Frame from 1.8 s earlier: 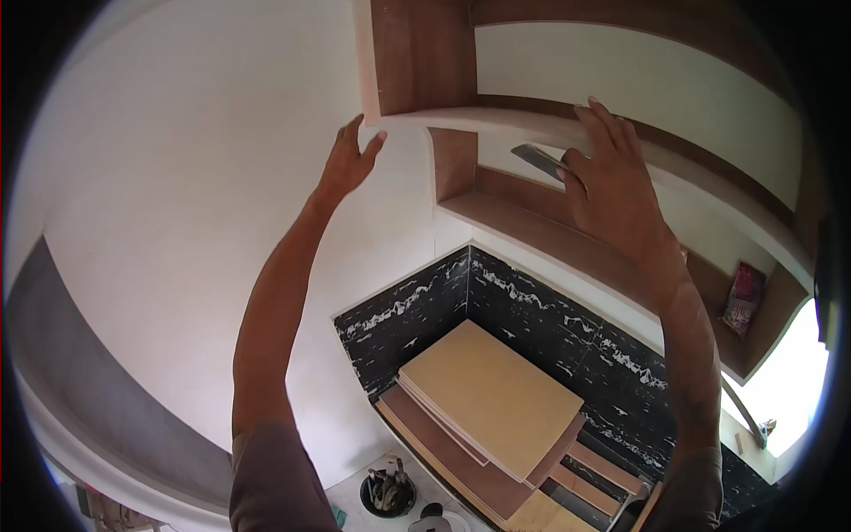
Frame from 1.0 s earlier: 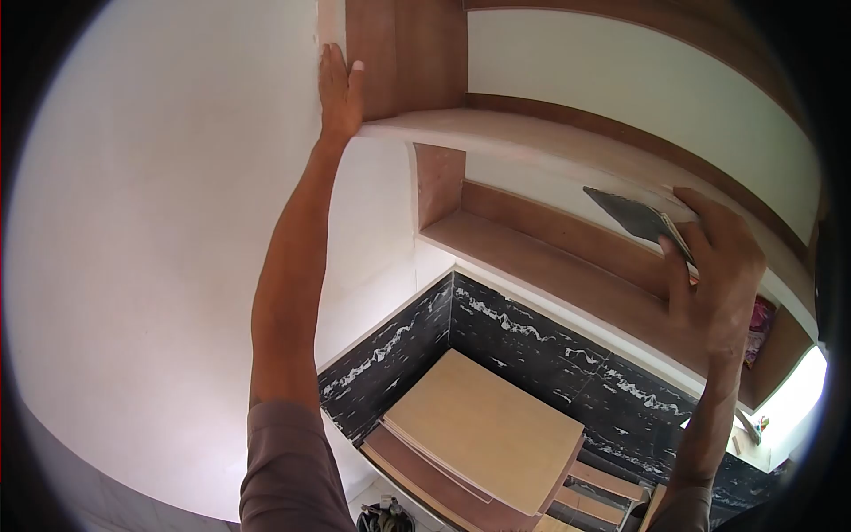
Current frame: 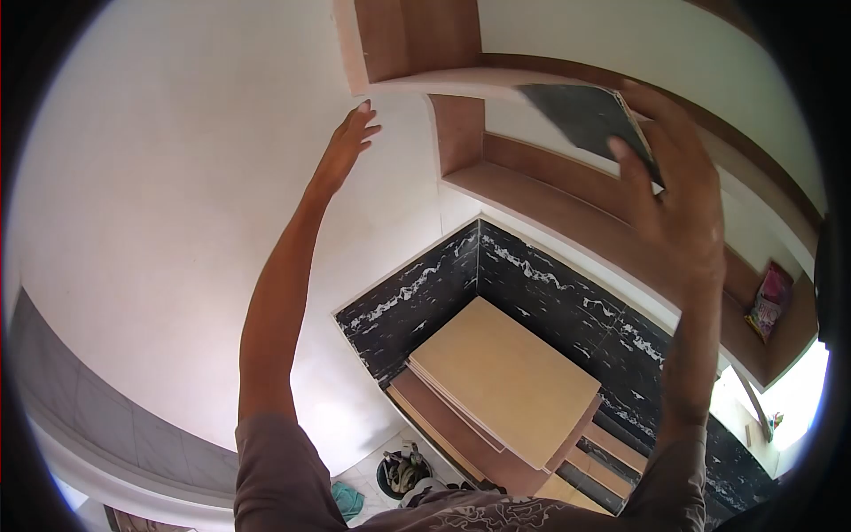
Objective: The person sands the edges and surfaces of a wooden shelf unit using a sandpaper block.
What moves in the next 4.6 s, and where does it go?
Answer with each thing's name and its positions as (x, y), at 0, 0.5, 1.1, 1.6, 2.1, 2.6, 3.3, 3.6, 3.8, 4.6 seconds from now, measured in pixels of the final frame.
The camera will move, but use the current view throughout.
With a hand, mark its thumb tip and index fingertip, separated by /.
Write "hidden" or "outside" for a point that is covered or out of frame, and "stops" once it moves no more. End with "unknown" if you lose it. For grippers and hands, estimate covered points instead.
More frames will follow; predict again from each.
dark folded sandpaper: (592, 122) (390, 165) (331, 11) outside outside (364, 66) (361, 47) hidden hidden hidden
left hand: (363, 105)/(367, 107) (340, 163)/(387, 146) (334, 18)/outside outside outside (372, 69)/(352, 44) (367, 58)/(351, 34) unknown
right hand: (614, 147)/(626, 130) (415, 160)/(431, 162) (531, 112)/(541, 95) (539, 110)/(539, 100) (531, 108)/(541, 97) (531, 110)/(537, 97) (530, 95)/(534, 81) (518, 112)/(519, 99) (519, 132)/(521, 121) (540, 209)/(544, 201)

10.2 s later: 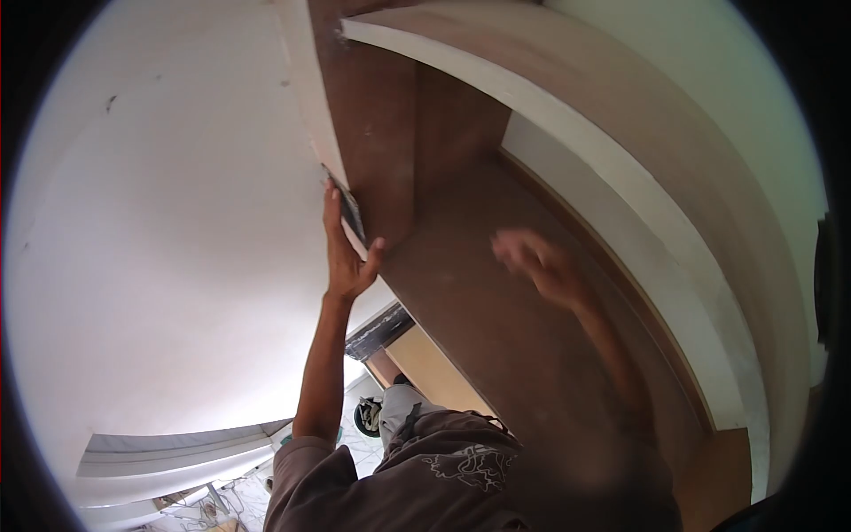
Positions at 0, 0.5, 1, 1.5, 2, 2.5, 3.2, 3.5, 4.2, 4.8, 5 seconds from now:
dark folded sandpaper: (348, 207) (348, 200) (326, 103) (327, 121) (354, 193) (312, 214) (270, 264) (270, 262) (275, 260) (336, 161) (344, 182)
left hand: (381, 234)/(334, 190) (364, 220)/(335, 181) (356, 131)/(305, 76) (364, 149)/(298, 103) (374, 213)/(345, 163) (318, 238)/(294, 186) (281, 294)/(275, 270) (275, 290)/(268, 264) (281, 283)/(267, 253) (367, 178)/(325, 130) (373, 200)/(335, 153)
right hand: (516, 248)/(503, 235) (414, 99)/(404, 104) (416, 131)/(402, 129) (415, 146)/(405, 139) (420, 150)/(405, 143) (397, 184)/(407, 152) (365, 268)/(353, 227) (365, 276)/(356, 237) (365, 299)/(364, 281) (393, 147)/(402, 127) (394, 147)/(406, 126)

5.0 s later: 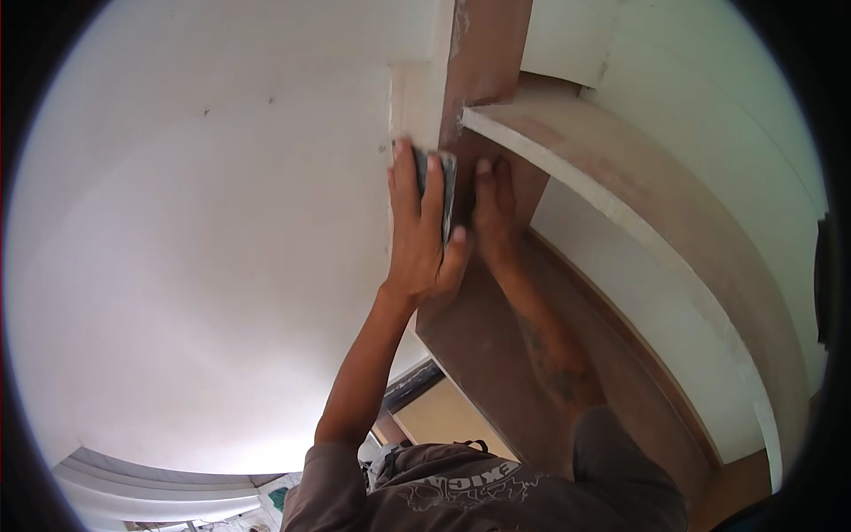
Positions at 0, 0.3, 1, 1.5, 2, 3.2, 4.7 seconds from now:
dark folded sandpaper: (432, 189) (447, 119) (424, 188) (424, 198) (419, 204) (423, 273) (426, 257)
left hand: (467, 219)/(428, 149) (471, 172)/(448, 90) (446, 224)/(436, 157) (456, 231)/(437, 160) (446, 239)/(427, 174) (452, 298)/(427, 245) (448, 292)/(431, 241)

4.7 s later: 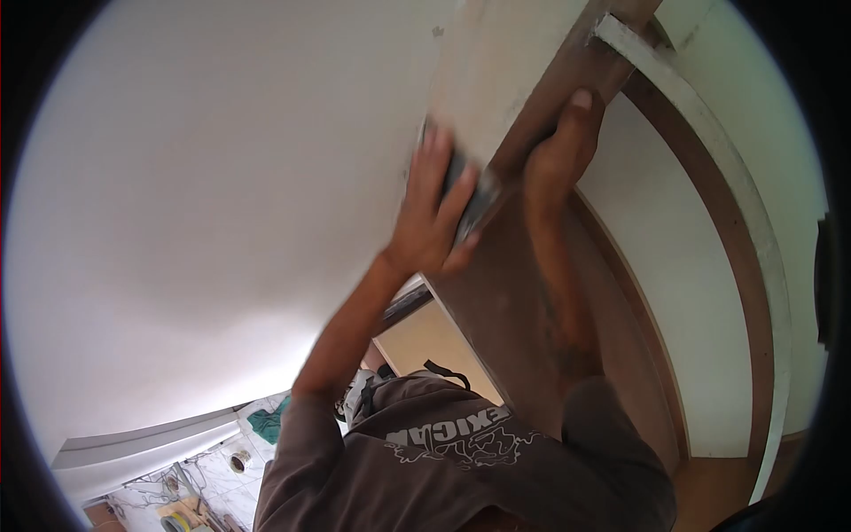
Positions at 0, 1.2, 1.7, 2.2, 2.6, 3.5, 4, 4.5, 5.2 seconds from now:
dark folded sandpaper: (460, 182) (431, 252) (425, 254) (456, 183) (487, 138) (431, 253) (468, 172) (563, 52) (508, 74)
left hand: (479, 229)/(474, 164) (440, 285)/(435, 240) (435, 279)/(429, 229) (456, 240)/(452, 169) (482, 216)/(477, 123) (442, 271)/(433, 216) (468, 224)/(459, 149) (542, 120)/(537, 6) (513, 156)/(500, 54)
right hand: (582, 94)/(563, 83) (595, 101)/(573, 84) (592, 97)/(572, 78) (586, 92)/(563, 77) (590, 92)/(570, 72) (595, 94)/(567, 82) (586, 88)/(558, 76) (571, 93)/(557, 83) (565, 85)/(554, 76)

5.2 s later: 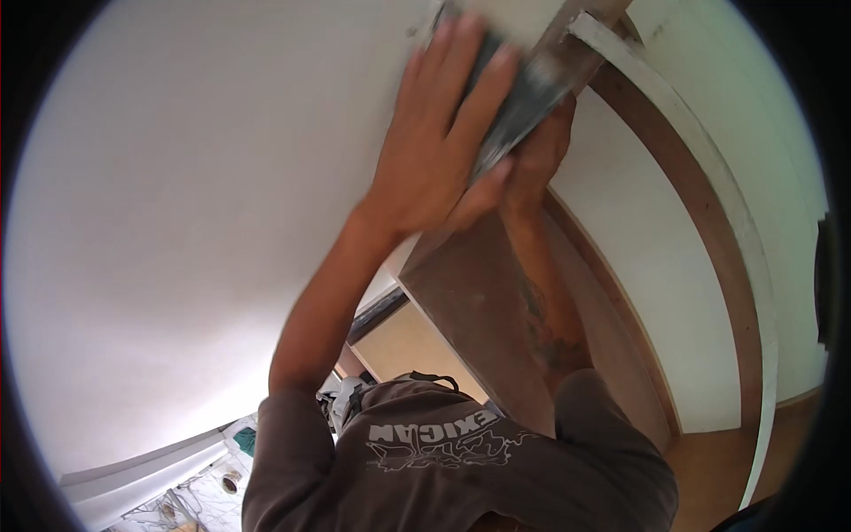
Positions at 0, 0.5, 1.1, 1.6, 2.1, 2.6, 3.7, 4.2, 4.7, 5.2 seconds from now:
dark folded sandpaper: (497, 88) (536, 82) (503, 142) (410, 271) (407, 263) (369, 299) (370, 273) (394, 261) (396, 223) (399, 226)
left hand: (500, 173)/(492, 67) (519, 172)/(536, 62) (498, 220)/(497, 107) (416, 299)/(406, 246) (408, 291)/(402, 240) (362, 328)/(364, 301) (393, 328)/(334, 270) (417, 279)/(382, 238) (428, 244)/(399, 194) (422, 259)/(400, 206)
right hand: (554, 97)/(538, 84) (567, 107)/(550, 91) (581, 108)/(556, 94) (585, 110)/(555, 97) (573, 109)/(544, 89) (573, 114)/(552, 93) (390, 313)/(381, 281) (542, 187)/(524, 163) (528, 141)/(508, 117) (524, 147)/(503, 117)

